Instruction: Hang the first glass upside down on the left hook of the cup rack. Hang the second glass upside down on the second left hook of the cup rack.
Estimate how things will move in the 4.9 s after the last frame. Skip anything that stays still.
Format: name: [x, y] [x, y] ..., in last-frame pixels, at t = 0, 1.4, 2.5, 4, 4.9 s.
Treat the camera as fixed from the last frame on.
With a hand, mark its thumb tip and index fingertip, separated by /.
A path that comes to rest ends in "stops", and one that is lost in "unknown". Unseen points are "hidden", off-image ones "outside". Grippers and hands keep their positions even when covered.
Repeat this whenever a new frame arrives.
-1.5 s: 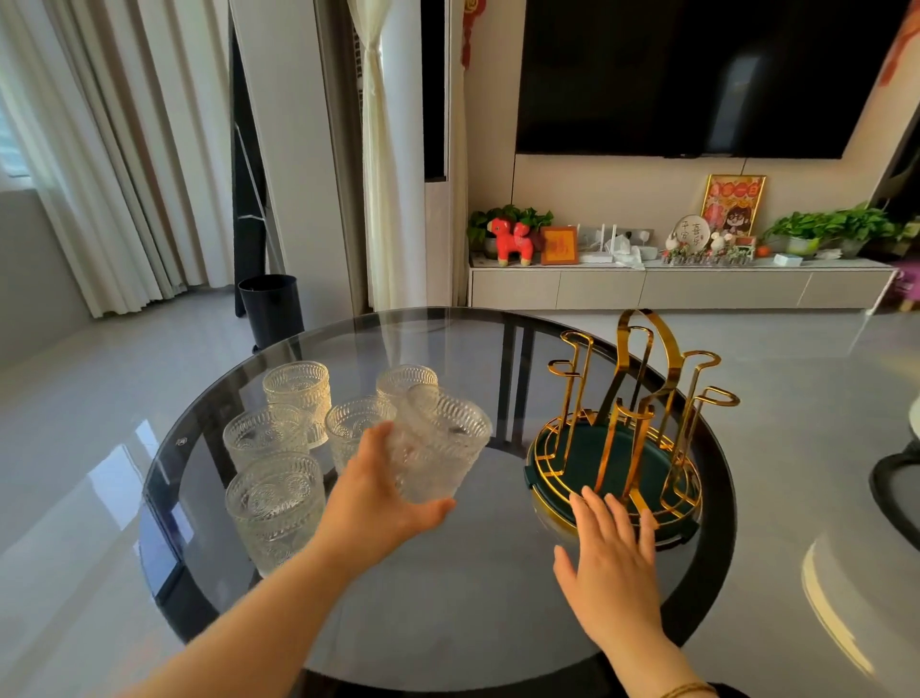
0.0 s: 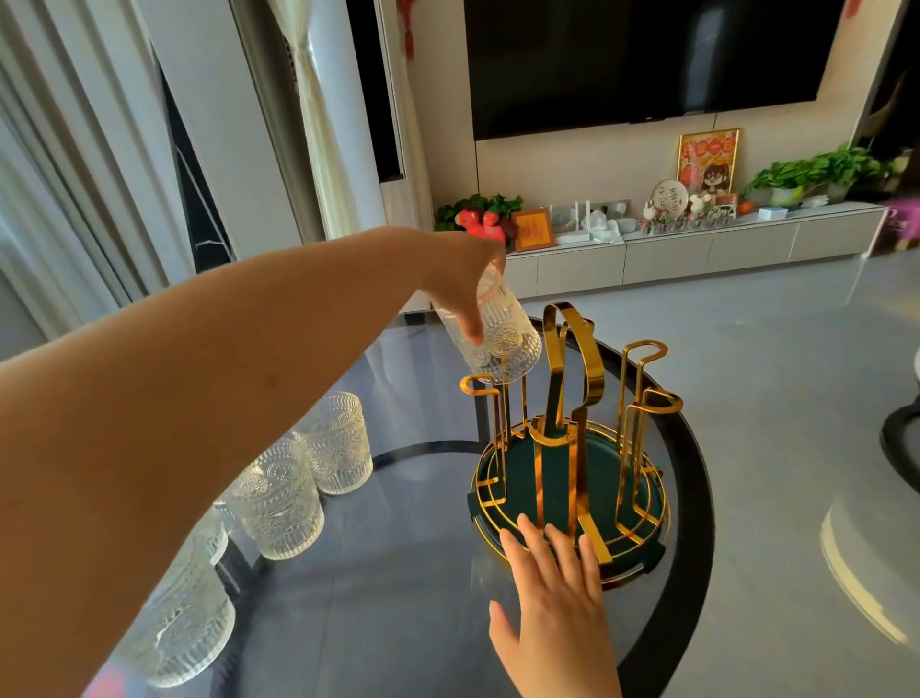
ribbed clear glass: [492, 325] [499, 375] [505, 359] stops
ribbed clear glass: [172, 612] [172, 612] [168, 595] [419, 362] [486, 408]
left hand: [481, 341]/[499, 268] [515, 361]/[507, 310] [191, 624]/[92, 585] [360, 400]/[421, 299] [438, 416]/[522, 362]
right hand: [474, 642]/[500, 557] [480, 656]/[502, 569] [491, 592]/[499, 522] [506, 572]/[490, 516] [509, 652]/[495, 579]

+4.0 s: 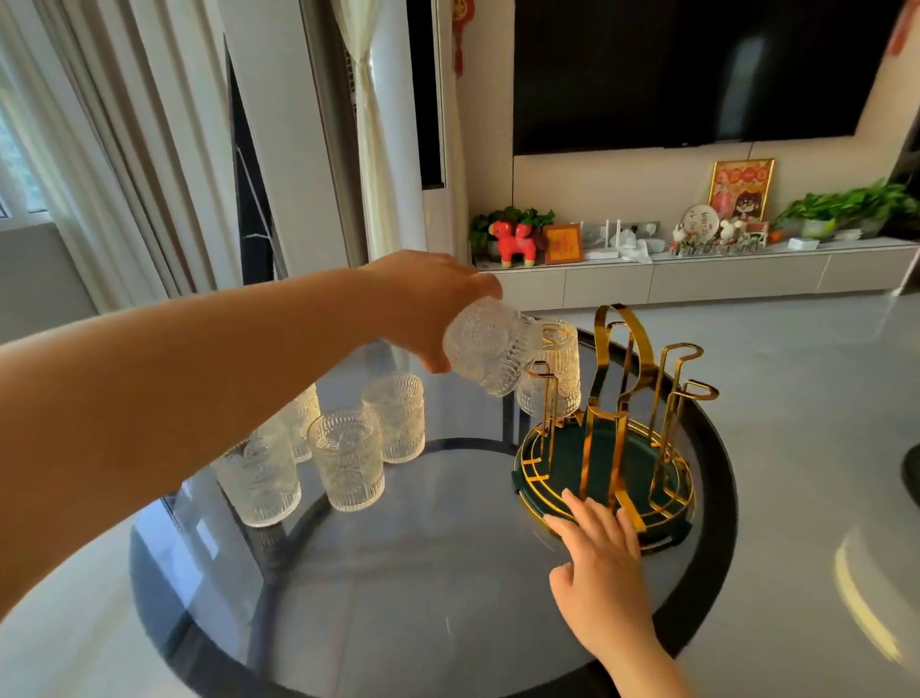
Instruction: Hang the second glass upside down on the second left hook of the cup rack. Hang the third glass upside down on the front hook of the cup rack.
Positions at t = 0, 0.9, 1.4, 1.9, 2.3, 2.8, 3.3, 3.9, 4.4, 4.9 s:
ribbed clear glass: [492, 345] [544, 391] [552, 406] [532, 410] [533, 408] [524, 425] stops
ribbed clear glass: [260, 476] [260, 476] [260, 476] [260, 476] [260, 476] [260, 476] [255, 467] [246, 486] [255, 461] [436, 390]
left hand: [447, 371]/[501, 292] [504, 392]/[578, 353] [530, 420]/[578, 358] [540, 417]/[562, 349] [550, 401]/[555, 344] [317, 463]/[300, 452] [300, 489]/[222, 455] [284, 500]/[216, 482] [285, 493]/[215, 441] [422, 446]/[423, 332]
right hand: [552, 533]/[539, 485] [549, 604]/[540, 540] [553, 593]/[541, 536] [550, 594]/[541, 539] [559, 596]/[545, 544] [545, 543]/[534, 506] [535, 552]/[537, 507] [470, 587]/[473, 542] [484, 581]/[489, 535] [546, 552]/[588, 495]

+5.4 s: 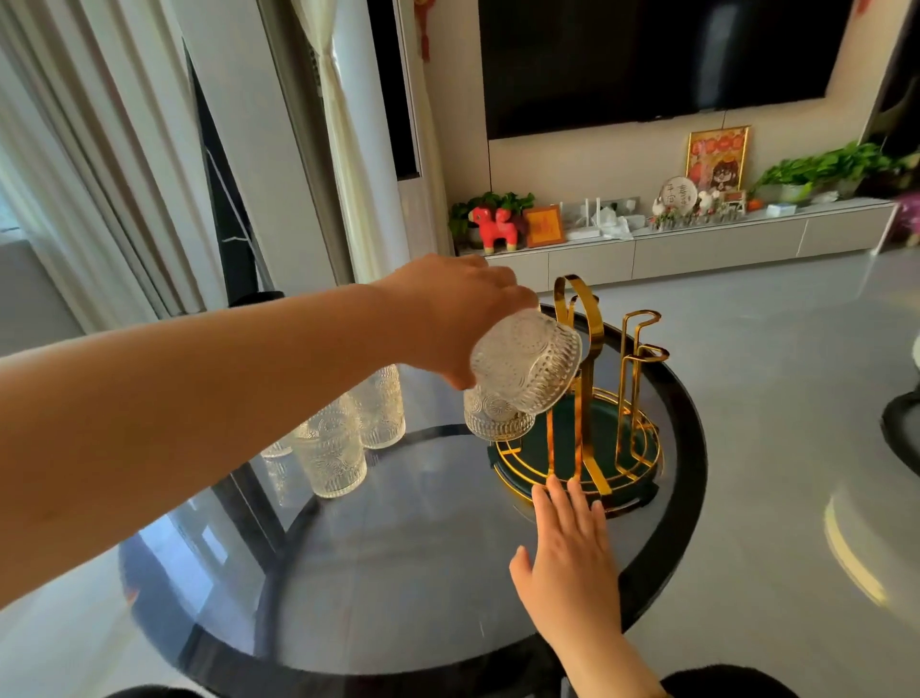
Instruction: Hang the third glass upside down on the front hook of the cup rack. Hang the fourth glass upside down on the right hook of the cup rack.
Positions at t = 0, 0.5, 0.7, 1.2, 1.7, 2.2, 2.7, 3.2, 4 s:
ribbed clear glass: [525, 361] [558, 398] [562, 407] [559, 423] [527, 418] [449, 419] stops
ribbed clear glass: [329, 449] [329, 449] [329, 449] [329, 449] [329, 449] [329, 449] [329, 449] [325, 437] [283, 445]
gold and green cup rack: [578, 417] [578, 417] [578, 417] [578, 417] [564, 419] [521, 426] stops
left hand: [478, 380]/[544, 289] [511, 404]/[588, 333] [522, 412]/[592, 349] [560, 431]/[589, 347] [538, 421]/[559, 349] [454, 418]/[471, 345] [313, 464]/[271, 432] [361, 458]/[300, 430] [315, 467]/[253, 435]
right hand: [513, 523]/[535, 464] [516, 523]/[530, 466] [518, 524]/[526, 469] [526, 520]/[531, 476] [543, 523]/[552, 484] [477, 573]/[478, 514] [470, 552]/[469, 495] [473, 556]/[473, 500] [472, 559]/[471, 506]

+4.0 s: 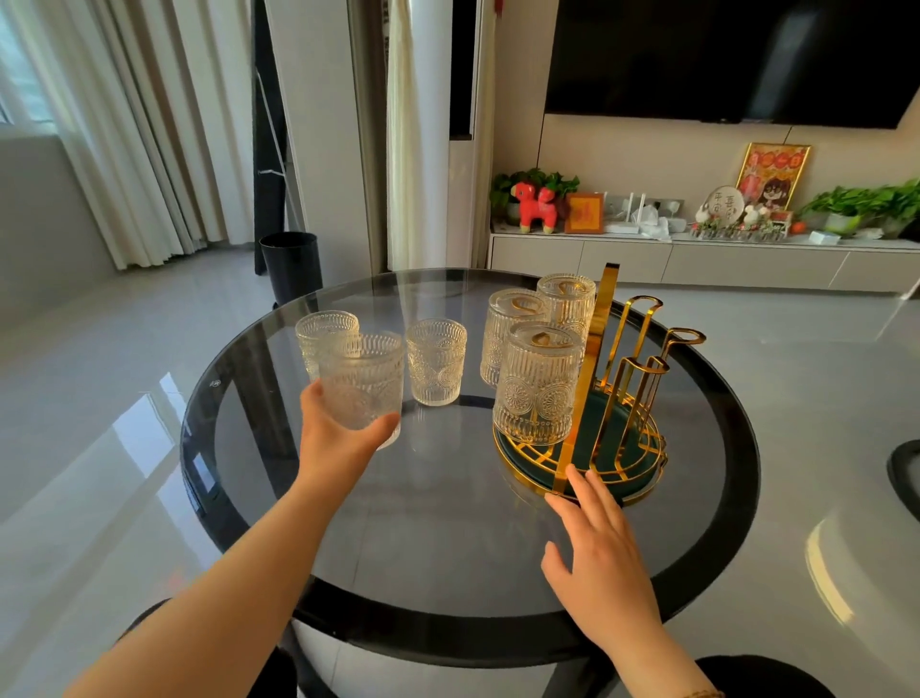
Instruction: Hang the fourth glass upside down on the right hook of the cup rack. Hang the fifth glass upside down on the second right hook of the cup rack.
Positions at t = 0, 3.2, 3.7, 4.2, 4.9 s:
ribbed clear glass: [362, 387] [637, 340] stops
left hand: [396, 414]/[334, 373] [668, 290]/[679, 267] [405, 328]/[413, 323] [328, 407]/[308, 387] [356, 363]/[289, 347]
right hand: [537, 526]/[538, 476] [530, 524]/[528, 477] [499, 591]/[497, 526] [466, 493]/[455, 463] [460, 494]/[447, 461]

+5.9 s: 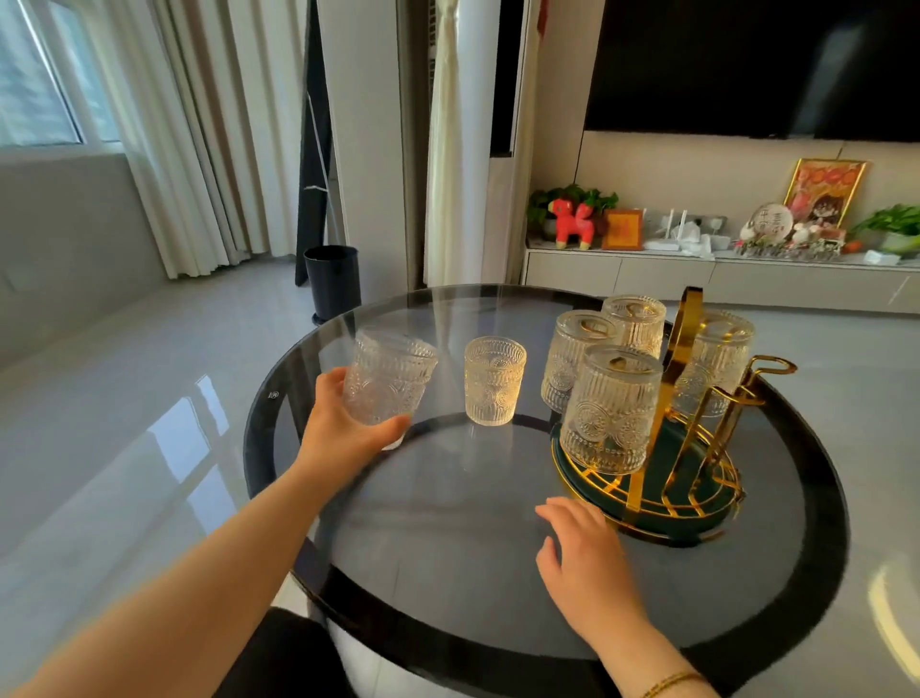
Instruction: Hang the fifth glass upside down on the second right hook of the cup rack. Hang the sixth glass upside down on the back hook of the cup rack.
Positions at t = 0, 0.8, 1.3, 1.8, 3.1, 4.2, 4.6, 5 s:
ribbed clear glass: [388, 384] [743, 274] [770, 329] [752, 362] [755, 405] stops
ribbed clear glass: [493, 380] [493, 380] [493, 380] [493, 380] [493, 380] [492, 376] [485, 382] [472, 427]
left hand: [408, 417]/[357, 366] [726, 334]/[740, 215] [751, 357]/[791, 251] [739, 387]/[776, 304] [771, 322]/[774, 304] [519, 405]/[464, 356] [510, 408]/[465, 376] [496, 461]/[454, 410]
right hand: [537, 524]/[529, 487] [653, 529]/[697, 478] [655, 530]/[690, 477] [652, 529]/[687, 478] [654, 545]/[678, 497] [545, 539]/[537, 495] [543, 542]/[536, 496] [552, 535]/[548, 495]

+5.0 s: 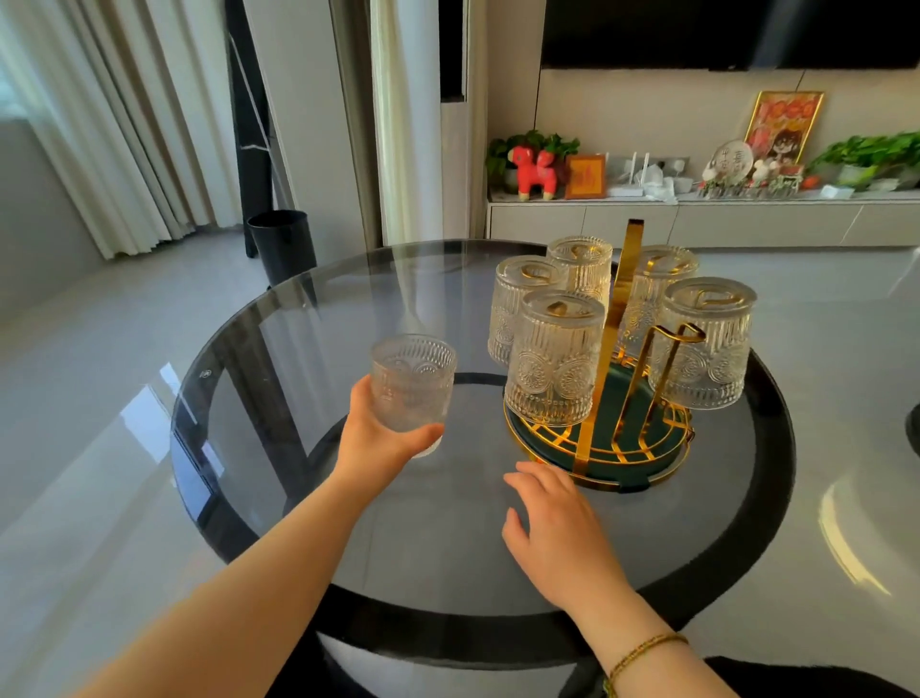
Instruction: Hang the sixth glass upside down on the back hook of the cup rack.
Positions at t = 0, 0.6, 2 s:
ribbed clear glass: [411, 391] [579, 271] [689, 391]
left hand: [439, 424]/[392, 375] [533, 338]/[579, 197] [652, 401]/[729, 328]
right hand: [501, 495]/[497, 454] [559, 494]/[565, 454] [565, 494]/[561, 472]

